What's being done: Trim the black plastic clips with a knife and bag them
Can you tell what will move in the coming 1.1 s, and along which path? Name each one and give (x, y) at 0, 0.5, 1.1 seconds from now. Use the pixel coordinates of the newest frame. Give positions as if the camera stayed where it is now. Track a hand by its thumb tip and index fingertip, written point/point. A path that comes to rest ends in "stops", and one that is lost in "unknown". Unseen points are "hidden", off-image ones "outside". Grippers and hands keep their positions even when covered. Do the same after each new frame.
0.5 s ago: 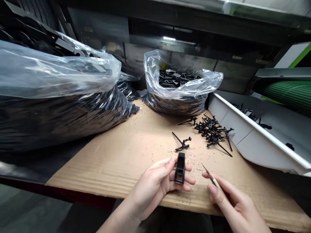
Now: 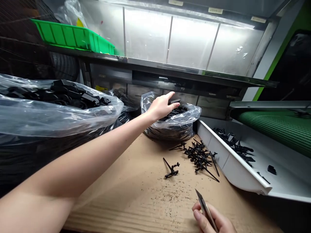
white-handled craft knife: (202, 215) (198, 216) (191, 194)
black plastic sprue: (172, 170) (185, 158) hidden
left hand: (179, 104)/(177, 93) (189, 161)/(186, 157) (186, 149)/(187, 145)

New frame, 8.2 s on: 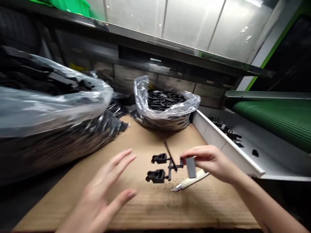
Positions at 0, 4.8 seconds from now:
black plastic sprue: (173, 163) (196, 150)
chunky black plastic clip: (156, 175) (177, 197)
chunky black plastic clip: (159, 159) (145, 172)
flat black plastic clip: (191, 167) (167, 160)
left hand: (130, 185)/(130, 158) (181, 202)/(188, 198)

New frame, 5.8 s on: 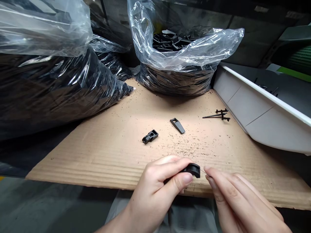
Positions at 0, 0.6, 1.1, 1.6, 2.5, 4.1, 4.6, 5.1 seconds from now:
white-handled craft knife: hidden (205, 178) (212, 215) (209, 181) (203, 176) hidden hidden (194, 180)
chunky black plastic clip: (192, 170) (193, 176) (197, 180) (199, 184) (194, 168) hidden hidden hidden
chunky black plastic clip: (150, 137) (150, 137) (150, 137) (150, 137) (150, 137) (150, 137) (177, 170) (183, 173)
left hand: (192, 173)/(197, 185) (192, 178)/(208, 178) (190, 181)/(211, 179) (187, 184)/(209, 182) (196, 177)/(202, 167) unknown
right hand: (212, 186)/(206, 175) (208, 188)/(208, 202) (211, 203)/(204, 219) (211, 189)/(216, 211) (203, 190)/(200, 177) unknown

